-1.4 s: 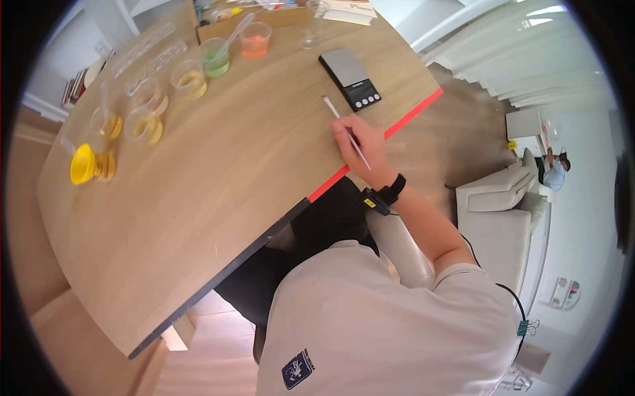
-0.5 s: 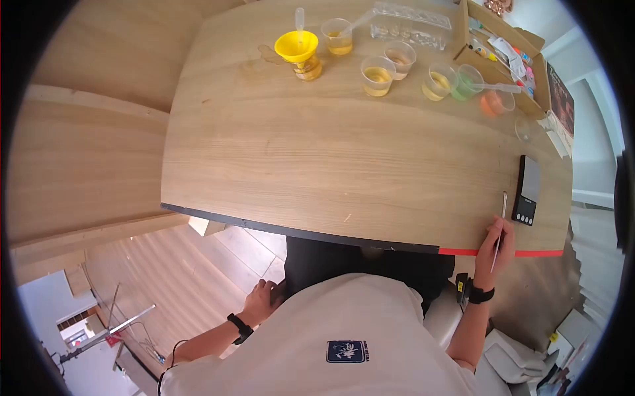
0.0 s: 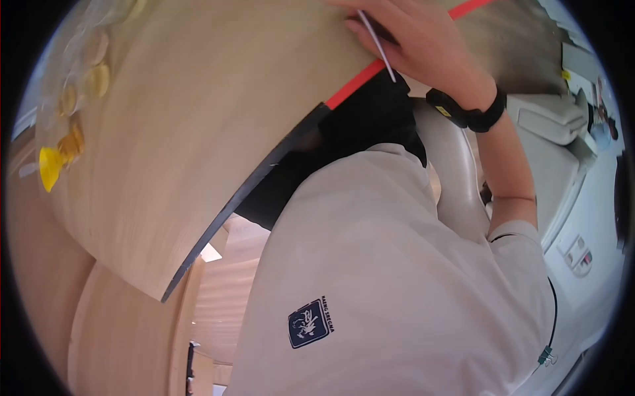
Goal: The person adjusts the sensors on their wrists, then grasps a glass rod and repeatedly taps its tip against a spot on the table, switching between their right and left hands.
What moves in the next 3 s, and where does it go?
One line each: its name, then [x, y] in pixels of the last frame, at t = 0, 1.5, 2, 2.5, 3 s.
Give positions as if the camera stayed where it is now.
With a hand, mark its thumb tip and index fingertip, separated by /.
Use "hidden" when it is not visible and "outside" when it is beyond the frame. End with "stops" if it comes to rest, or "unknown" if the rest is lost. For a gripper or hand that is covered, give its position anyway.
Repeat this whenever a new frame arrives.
thin silver rod-shaped spatula: [371, 32] [486, 181] [443, 22] [404, 24] [398, 30]
left hand: [291, 271]/[287, 263] [274, 258]/[272, 252] [289, 253]/[283, 249] [286, 254]/[282, 252] [320, 273]/[308, 267]
right hand: [354, 20]/[346, 1] [471, 194]/[476, 183] [385, 66]/[383, 42] [357, 46]/[355, 39] [351, 17]/[349, 9]

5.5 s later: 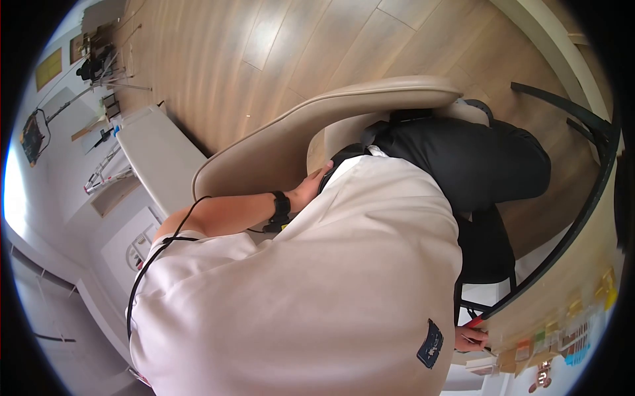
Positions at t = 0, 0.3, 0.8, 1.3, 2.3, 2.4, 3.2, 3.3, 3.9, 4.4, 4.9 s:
thin silver rod-shaped spatula: hidden hidden [473, 346] [472, 345] [470, 345] [462, 342] [468, 349] [468, 349] [499, 355] [517, 350] [577, 315]
left hand: [330, 160]/[334, 172] [346, 158]/[345, 173] [340, 192]/[337, 166] [356, 139]/[357, 139] [424, 134]/[411, 111] [423, 136]/[408, 110] [407, 119]/[396, 112] [433, 145]/[420, 134] [495, 342]/[504, 360] [523, 351]/[524, 359] [584, 325]/[585, 326]
right hand: [486, 337]/[486, 333] [485, 337]/[484, 334] [481, 337]/[481, 335] [480, 336]/[480, 332] [479, 336]/[477, 334] [475, 335]/[474, 335] [477, 336]/[476, 339] [478, 336]/[476, 339] [509, 346]/[519, 350] [522, 343]/[527, 343] [324, 272]/[315, 270]

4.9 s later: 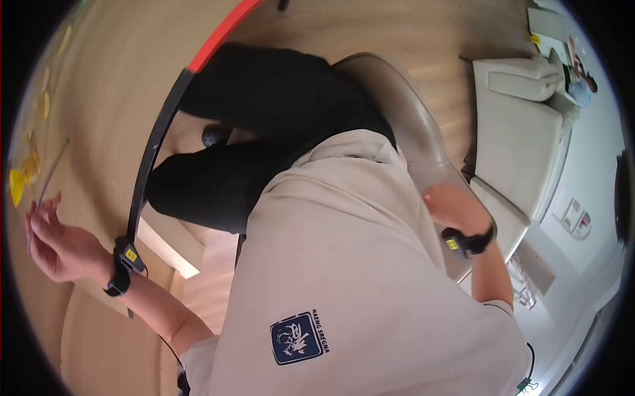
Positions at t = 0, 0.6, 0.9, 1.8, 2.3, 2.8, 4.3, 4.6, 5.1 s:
thin silver rod-shaped spatula: [45, 191] [65, 207] [70, 207] [81, 218] [87, 221] [87, 218] [72, 218] [81, 194] [82, 177]
left hand: [38, 223]/[33, 214] [57, 230]/[51, 225] [61, 229]/[55, 224] [70, 239]/[65, 234] [76, 243]/[72, 238] [77, 239]/[72, 233] [74, 241]/[69, 235] [105, 213]/[87, 198] [118, 204]/[97, 193]
right hand: [425, 199]/[432, 203] [379, 173]/[388, 156] [380, 163]/[386, 154] [378, 170]/[375, 158] [379, 175]/[378, 167] [382, 171]/[383, 159] [366, 161]/[360, 149] [358, 169]/[350, 158] [355, 110]/[343, 88]

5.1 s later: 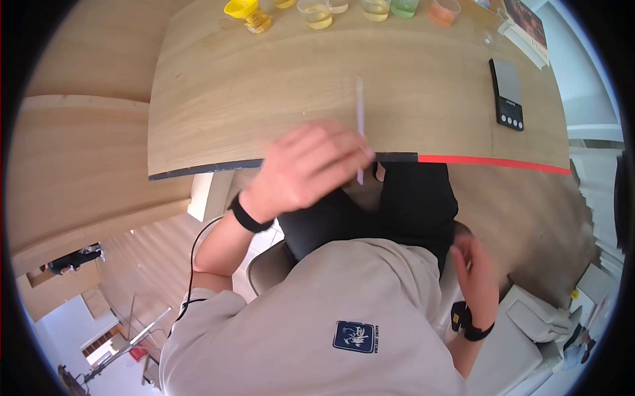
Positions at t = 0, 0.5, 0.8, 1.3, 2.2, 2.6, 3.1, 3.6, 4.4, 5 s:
thin silver rod-shaped spatula: [361, 129] [454, 77] [450, 47] [454, 48] [473, 59] [493, 86] [435, 77] [421, 55] [423, 44] [464, 54]
left hand: [350, 166]/[366, 153] [322, 83]/[328, 58] [275, 54]/[277, 41] [242, 39]/[244, 30] [258, 35]/[258, 29] [291, 59]/[288, 57] [316, 56]/[310, 48] [440, 242]/[461, 237] [477, 359]/[495, 348] [258, 96]/[262, 85]
right hand: [452, 255]/[457, 241] [434, 82]/[429, 69] [449, 47]/[451, 43] [462, 42]/[456, 42] [456, 56]/[455, 49] [479, 87]/[477, 78] [429, 81]/[426, 68] [414, 65]/[414, 59] [410, 44]/[411, 38] [454, 55]/[450, 47]

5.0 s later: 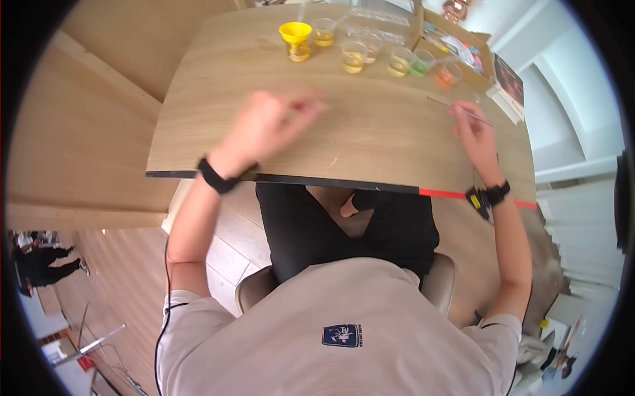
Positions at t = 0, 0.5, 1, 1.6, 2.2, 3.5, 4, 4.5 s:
thin silver rod-shaped spatula: [461, 111] [439, 93] [435, 96] [448, 96] [420, 89] [443, 100] [438, 94] [456, 99]
left hand: [310, 114]/[315, 105] [259, 28]/[266, 30] [238, 31]/[244, 31] [238, 35]/[243, 34] stops
right hand: [455, 112]/[452, 105] [436, 89]/[432, 89] [422, 97]/[427, 106] [439, 102]/[449, 118] [413, 90]/[411, 88] [438, 96]/[438, 100] [430, 97]/[431, 97] [445, 102]/[446, 101]

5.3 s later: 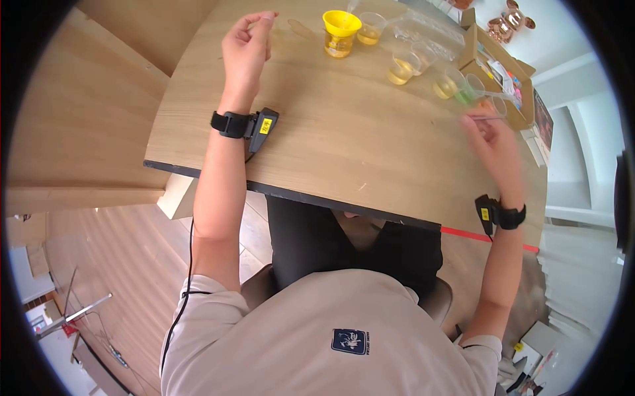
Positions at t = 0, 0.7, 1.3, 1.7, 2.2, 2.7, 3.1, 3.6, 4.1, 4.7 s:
thin silver rod-shaped spatula: [474, 118] [479, 129] [504, 141] [518, 149] [434, 101] [435, 61] [468, 70] [471, 156] [458, 178] [458, 178]
left hand: [271, 15]/[276, 15] [273, 16]/[277, 15] [270, 18]/[275, 17] [271, 18]/[278, 16] [276, 17]/[282, 16] [278, 17]/[282, 17] [277, 17]/[281, 16] [274, 19]/[280, 17] [279, 10]/[281, 7] [278, 34]/[280, 25]
right hand: [466, 121]/[466, 121] [478, 130]/[476, 129] [495, 138]/[493, 135] [511, 151]/[508, 146] [434, 108]/[430, 96] [430, 60]/[427, 59] [466, 69]/[464, 65] [466, 144]/[483, 155] [425, 180]/[435, 180] [190, 395]/[180, 379]

